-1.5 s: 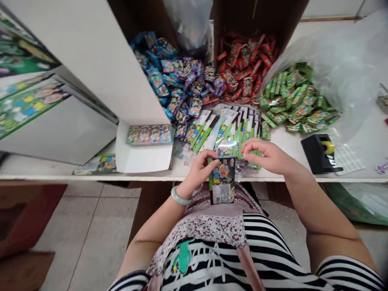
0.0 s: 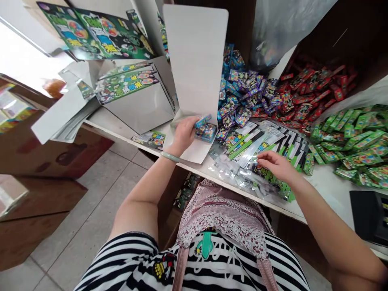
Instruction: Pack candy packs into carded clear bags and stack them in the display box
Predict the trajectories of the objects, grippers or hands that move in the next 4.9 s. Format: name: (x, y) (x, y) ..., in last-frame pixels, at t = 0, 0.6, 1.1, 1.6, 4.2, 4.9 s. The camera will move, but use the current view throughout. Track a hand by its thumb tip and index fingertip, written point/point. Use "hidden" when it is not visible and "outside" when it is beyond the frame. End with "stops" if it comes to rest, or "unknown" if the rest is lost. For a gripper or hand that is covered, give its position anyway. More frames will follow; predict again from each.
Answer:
clear bag with black and green card: hidden (246, 140) (257, 142) (259, 151) (246, 173) hidden
left hand: (200, 127)/(201, 119) (241, 161)/(243, 149) (249, 150)/(245, 135) (245, 152)/(250, 148) (246, 183)/(250, 154) (253, 172)/(256, 169)
right hand: (257, 160)/(258, 158) (252, 126)/(257, 120) (276, 132)/(273, 131) (267, 150)/(272, 149) unknown

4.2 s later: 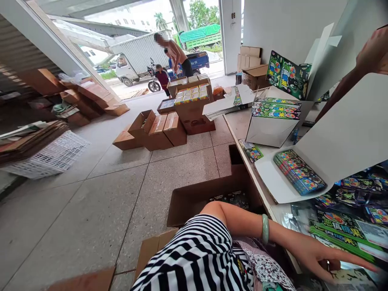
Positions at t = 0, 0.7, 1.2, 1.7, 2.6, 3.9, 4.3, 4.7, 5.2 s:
clear bag with black and green card: (352, 279) hidden hidden outside outside outside outside outside outside
left hand: outside/(378, 267) (360, 290)/outside outside outside outside outside/(373, 290) outside outside outside

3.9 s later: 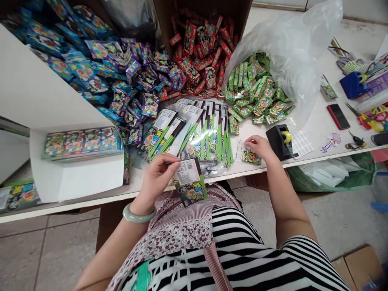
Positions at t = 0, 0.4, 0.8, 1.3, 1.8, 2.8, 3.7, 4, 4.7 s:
clear bag with black and green card: (190, 179) (189, 181) (183, 184) (185, 186) (164, 156) (170, 152) (175, 156) (177, 155) (173, 166)
green candy pack: hidden hidden hidden hidden (245, 116) (216, 130) (212, 143) (207, 141) (200, 161)
left hand: (178, 163)/(177, 163) (184, 164)/(182, 164) (175, 166)/(177, 167) (182, 167)/(179, 162) (131, 147)/(128, 144) (150, 157)/(137, 144) (182, 170)/(174, 139) (175, 171)/(171, 138) (177, 181)/(168, 146)
right hand: (245, 143)/(246, 144) (205, 157)/(208, 159) (179, 160)/(185, 161) (178, 164)/(179, 160) (241, 124)/(240, 116) (222, 134)/(222, 129) (209, 158)/(208, 133) (206, 155)/(204, 134) (204, 170)/(188, 157)

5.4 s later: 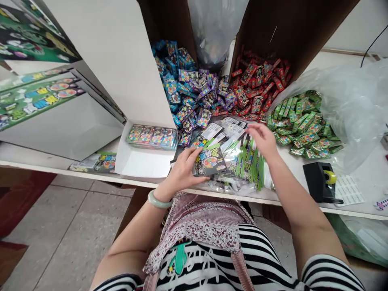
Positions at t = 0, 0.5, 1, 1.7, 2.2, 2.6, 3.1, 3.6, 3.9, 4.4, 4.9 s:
clear bag with black and green card: (206, 160) (201, 153) (205, 163) (208, 167) (215, 172) (217, 173) (209, 163) (202, 162) (204, 165) (207, 168) (211, 166)
red candy pack: hidden (247, 110) (248, 139) (248, 151) (240, 167) (238, 172) hidden hidden hidden hidden hidden
purple candy pack: hidden hidden hidden hidden hidden hidden (231, 105) (231, 102) (240, 117) (243, 150) (242, 153)
left hand: (209, 177)/(204, 147) (201, 170)/(193, 141) (206, 178)/(201, 148) (208, 183)/(205, 152) (213, 186)/(214, 156) (215, 189)/(214, 158) (212, 180)/(206, 149) (205, 181)/(200, 150) (205, 183)/(200, 152) (207, 184)/(203, 155) (212, 180)/(207, 153)
right hand: (246, 131)/(243, 127) (246, 111)/(252, 105) (253, 141)/(252, 134) (248, 161)/(244, 142) (241, 177)/(231, 159) (237, 183)/(229, 161) (241, 136)/(238, 132) (231, 100)/(234, 101) (245, 122)/(247, 120) (253, 154)/(248, 150) (238, 157)/(242, 143)

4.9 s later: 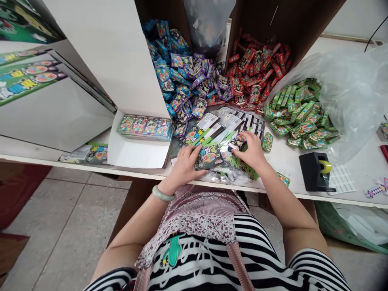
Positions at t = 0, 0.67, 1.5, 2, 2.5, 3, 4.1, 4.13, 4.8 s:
clear bag with black and green card: (206, 157) (193, 166) (193, 166) (193, 166) (193, 166) (193, 166) (193, 166) (193, 166) (207, 157)
purple candy pack: (237, 144) (221, 151) (214, 156) (210, 158) (211, 159) (214, 158) (215, 149) (215, 148) (238, 143)
left hand: (207, 171)/(202, 144) (213, 154)/(218, 142) (207, 150)/(213, 143) (206, 146)/(212, 144) (209, 152)/(217, 143) (213, 160)/(216, 144) (212, 152)/(205, 151) (212, 153)/(205, 152) (208, 173)/(202, 144)
right hand: (234, 148)/(238, 133) (216, 158)/(225, 137) (221, 153)/(226, 148) (219, 158)/(223, 153) (220, 160)/(225, 154) (223, 156)/(227, 153) (212, 160)/(221, 138) (213, 160)/(221, 139) (235, 155)/(240, 139)

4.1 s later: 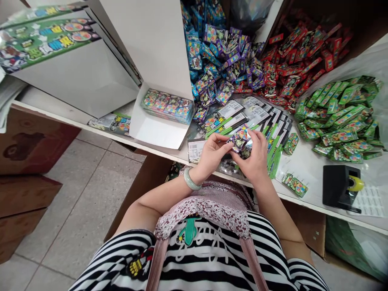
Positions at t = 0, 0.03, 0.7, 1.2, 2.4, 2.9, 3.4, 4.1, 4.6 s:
clear bag with black and green card: (211, 153) (211, 153) (225, 147) (223, 153) (190, 138) (190, 141) (210, 143) (218, 145) (225, 153)
purple candy pack: (240, 140) (240, 139) (264, 138) (249, 156) hidden hidden hidden hidden hidden
blue candy pack: hidden hidden hidden hidden hidden (217, 76) (255, 133) (260, 143) (251, 153)
left hand: (234, 143)/(226, 141) (235, 144)/(226, 141) (223, 163)/(223, 132) (217, 165)/(225, 136) (190, 162)/(178, 123) (192, 161)/(181, 125) (207, 160)/(204, 129) (213, 161)/(215, 130) (216, 170)/(225, 139)
right hand: (232, 151)/(247, 130) (232, 152)/(246, 131) (256, 151)/(267, 135) (249, 165)/(243, 150) (193, 60)/(190, 40) (222, 71)/(229, 67) (267, 132)/(264, 129) (257, 157)/(259, 133) (255, 163)/(245, 146)

